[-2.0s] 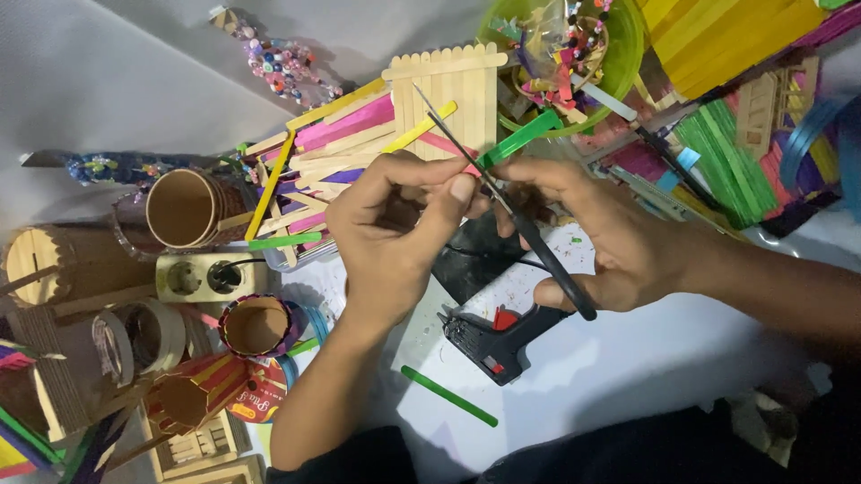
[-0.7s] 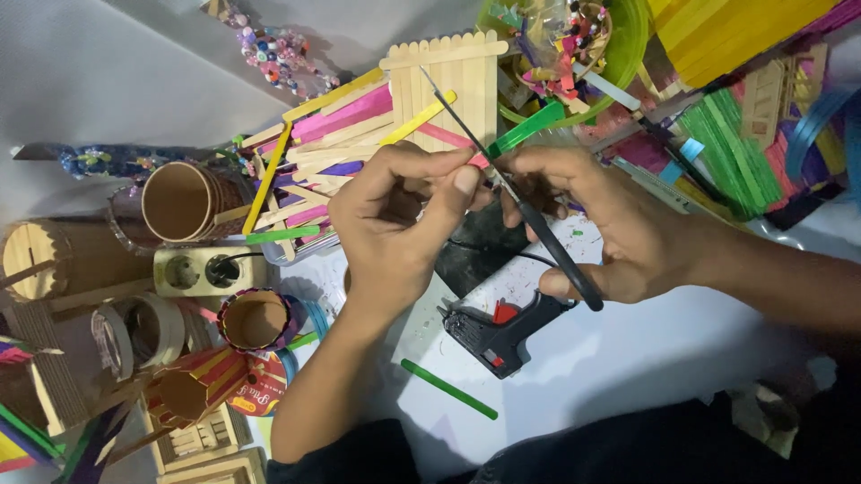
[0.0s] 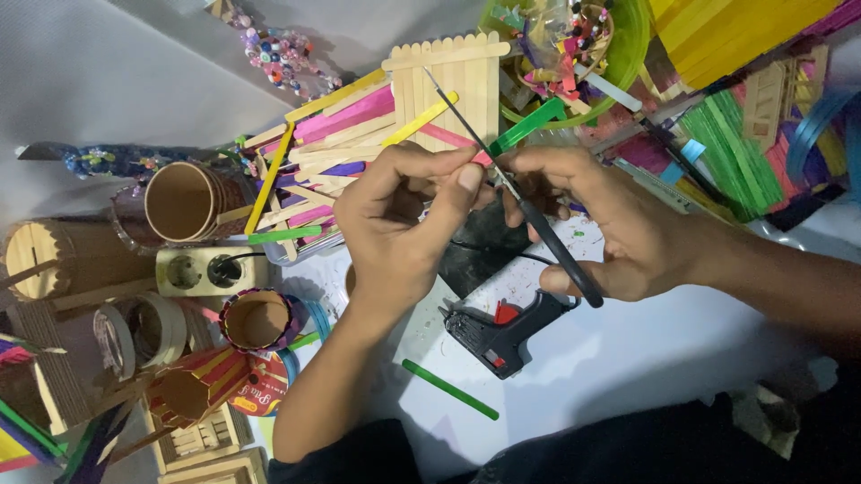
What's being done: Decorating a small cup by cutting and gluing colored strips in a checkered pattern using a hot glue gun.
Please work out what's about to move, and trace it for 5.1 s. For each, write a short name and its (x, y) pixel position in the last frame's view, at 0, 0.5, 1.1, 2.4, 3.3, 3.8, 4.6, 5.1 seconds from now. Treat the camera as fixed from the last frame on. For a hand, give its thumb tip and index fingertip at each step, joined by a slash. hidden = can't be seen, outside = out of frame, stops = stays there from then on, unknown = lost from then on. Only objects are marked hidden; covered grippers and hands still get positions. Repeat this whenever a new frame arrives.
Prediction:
black scissors with red-lined handles: (519, 199) (517, 197) (517, 197) (513, 192) (649, 106) (657, 243) hidden hidden
green craft stick section: (530, 124) (527, 124) (528, 126) (526, 127) (323, 115) stops
small green stick piece: hidden hidden hidden hidden hidden (469, 170) (521, 200) (484, 176)
small red stick piece: (482, 159) (480, 159) (481, 160) (481, 158) (421, 138) (486, 172) (527, 204) hidden
left hand: (470, 173)/(468, 160) (470, 173)/(467, 161) (470, 171)/(467, 160) (470, 169)/(471, 159) (416, 152)/(408, 140) (479, 185)/(462, 170) (515, 218)/(511, 197) (469, 185)/(474, 164)
right hand: (543, 279)/(509, 164) (539, 280)/(511, 166) (543, 282)/(516, 173) (532, 270)/(511, 165) (634, 209)/(661, 71) (708, 279)/(706, 275) (533, 211)/(540, 186) (562, 250)/(540, 249)

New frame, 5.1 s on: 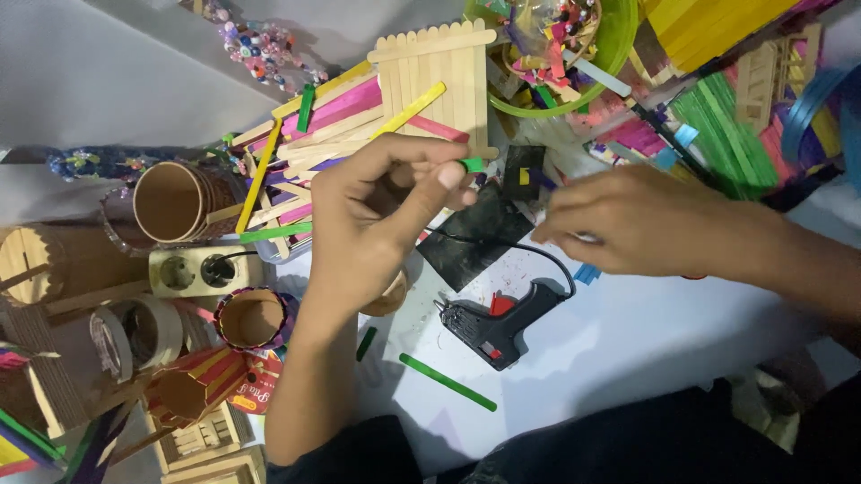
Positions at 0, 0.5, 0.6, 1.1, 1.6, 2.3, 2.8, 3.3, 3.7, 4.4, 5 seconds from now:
green craft stick section: (307, 108) (307, 108) (307, 108) (307, 108) (307, 108) hidden hidden (433, 84) (454, 78) stops
small green stick piece: (471, 165) (459, 162) (455, 160) (475, 170) (482, 177) hidden hidden (386, 174) hidden hidden hidden
left hand: (455, 174)/(460, 153) (445, 170)/(449, 148) (439, 168)/(442, 146) (458, 177)/(464, 154) (470, 185)/(464, 170) outside/(6, 330) outside (362, 178)/(354, 168) (443, 172)/(440, 169) (458, 246)/(473, 244) (463, 246)/(478, 240)
right hand: (556, 239)/(534, 238) (528, 206)/(522, 197) (533, 188)/(526, 180) (559, 195)/(553, 173) (621, 210)/(606, 188) (339, 120)/(308, 127) (318, 106)/(323, 117) (455, 68)/(460, 76) (440, 168)/(427, 140) (521, 219)/(518, 216) (514, 223)/(509, 221)

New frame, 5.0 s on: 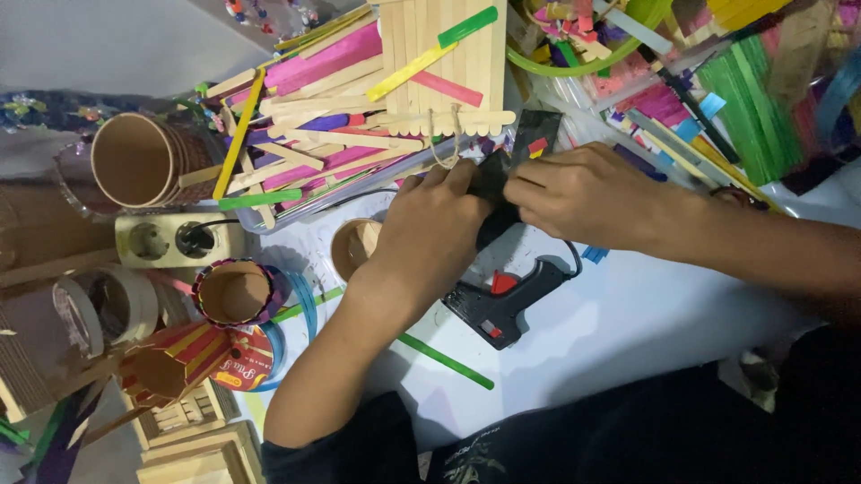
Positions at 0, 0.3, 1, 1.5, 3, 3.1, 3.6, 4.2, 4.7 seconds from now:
small green stick piece: hidden hidden hidden hidden (558, 190) (557, 190) (557, 201) (517, 173) (518, 172)
left hand: (464, 221)/(480, 214) (466, 221)/(482, 214) (462, 221)/(479, 217) (463, 218)/(482, 213) (543, 202)/(540, 192) (541, 199)/(540, 188) (552, 213)/(550, 195) (503, 172)/(493, 186) (506, 173)/(497, 184)
right hand: (518, 197)/(514, 195) (519, 200)/(511, 193) (519, 203)/(512, 196) (519, 200)/(512, 193) (560, 212)/(551, 175) (559, 212)/(548, 179) (558, 229)/(553, 176) (614, 114)/(580, 98) (627, 81)/(634, 67)

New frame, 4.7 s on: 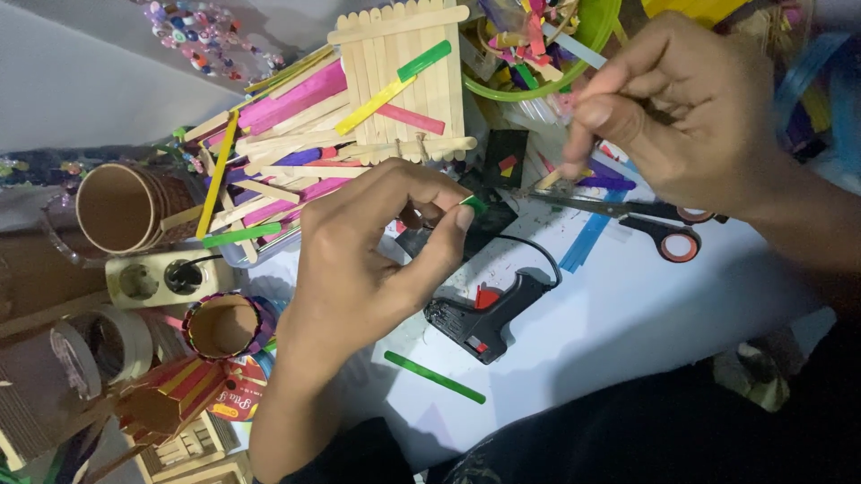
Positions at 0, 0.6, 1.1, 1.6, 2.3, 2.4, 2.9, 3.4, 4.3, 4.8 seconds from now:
small green stick piece: (474, 204) (498, 212) (504, 216) (509, 218) (505, 214) (505, 215) hidden hidden hidden hidden
left hand: (462, 206)/(456, 217) (487, 216)/(484, 221) (493, 220)/(487, 226) (498, 221)/(495, 229) (492, 217)/(486, 227) (493, 215)/(484, 227) (496, 222)/(493, 226) (461, 238)/(453, 246) (442, 245)/(461, 242) (438, 245)/(464, 237)
right hand: (575, 108)/(581, 94) (536, 220)/(524, 180) (557, 184)/(560, 178) (530, 222)/(524, 213) (564, 148)/(565, 158) (577, 128)/(574, 130) (521, 228)/(501, 205) (501, 217)/(496, 209) (501, 226)/(495, 212) (507, 226)/(497, 212)

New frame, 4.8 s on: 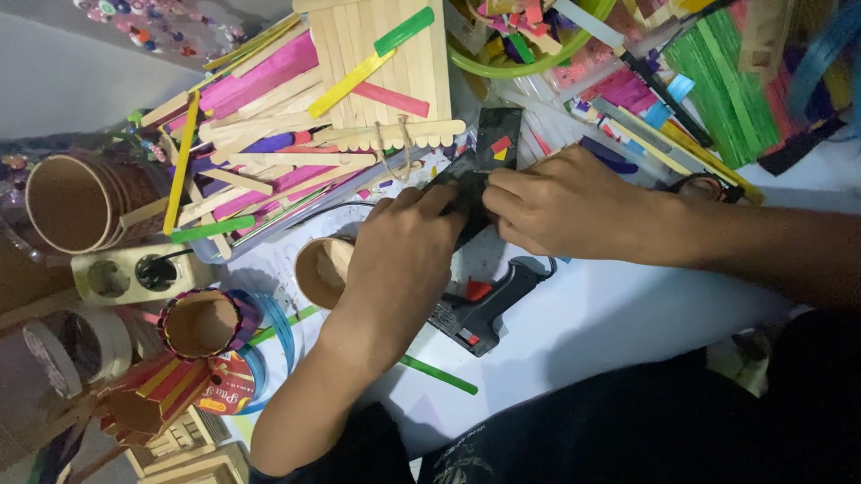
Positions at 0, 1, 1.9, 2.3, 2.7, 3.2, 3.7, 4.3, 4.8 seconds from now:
small green stick piece: hidden (505, 213) (534, 218) (535, 217) (533, 213) (532, 217) (530, 187) (494, 250) (523, 256)
paper cup with checkered pattern: (326, 270) (326, 270) (326, 270) (326, 270) (326, 270) (326, 270) (329, 271) (331, 271) (450, 283)
left hand: (428, 232)/(456, 223) (455, 238)/(463, 226) (518, 239)/(509, 223) (520, 234)/(514, 206) (524, 251)/(517, 202) (517, 238)/(512, 218) (469, 220)/(460, 204) (386, 280)/(357, 299) (397, 321)/(391, 302)
right hand: (502, 210)/(491, 196) (517, 210)/(521, 219) (549, 223)/(544, 220) (545, 226)/(541, 218) (540, 222)/(543, 209) (546, 240)/(532, 206) (541, 193)/(535, 175) (505, 251)/(497, 239) (535, 247)/(521, 248)

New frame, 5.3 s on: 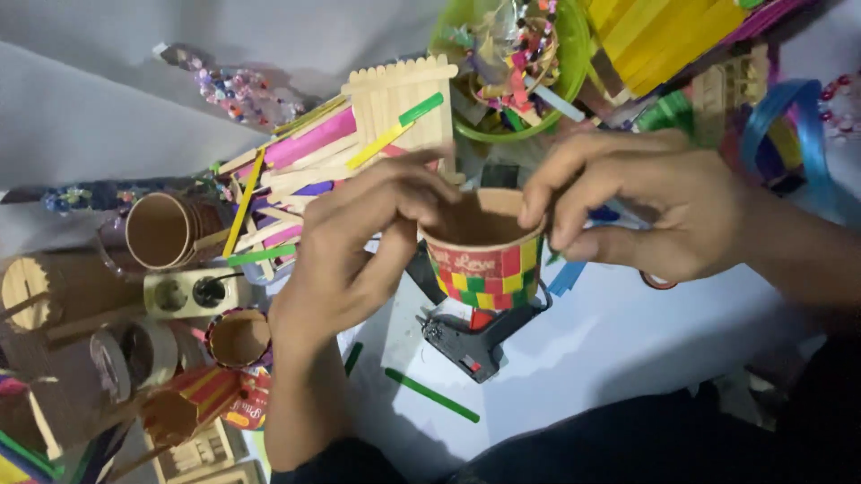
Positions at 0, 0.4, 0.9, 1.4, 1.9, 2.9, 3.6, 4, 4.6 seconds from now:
small green stick piece: (554, 255) (494, 220) (486, 207) (493, 204) hidden hidden (472, 190) stops
paper cup with checkered pattern: (484, 251) (451, 228) (427, 212) (431, 195) (437, 202) (341, 213) (354, 204) (327, 200) (330, 159)
black hot glue gun: (475, 342) (475, 342) (475, 342) (475, 342) (475, 342) (475, 342) (475, 342) (474, 342) (584, 184)
left hand: (409, 210)/(439, 218) (471, 258)/(451, 229) (417, 254)/(422, 236) (383, 221)/(392, 198) (395, 202)/(418, 143) (378, 254)/(323, 183) (312, 225)/(352, 172) (329, 219)/(319, 185) (313, 193)/(351, 214)
right hand: (564, 251)/(556, 242) (511, 212)/(500, 212) (499, 198)/(496, 198) (511, 194)/(503, 184) (508, 207)/(503, 196) (509, 193)/(536, 201) (521, 328)/(480, 290) (513, 338)/(472, 318) (580, 174)/(515, 146)

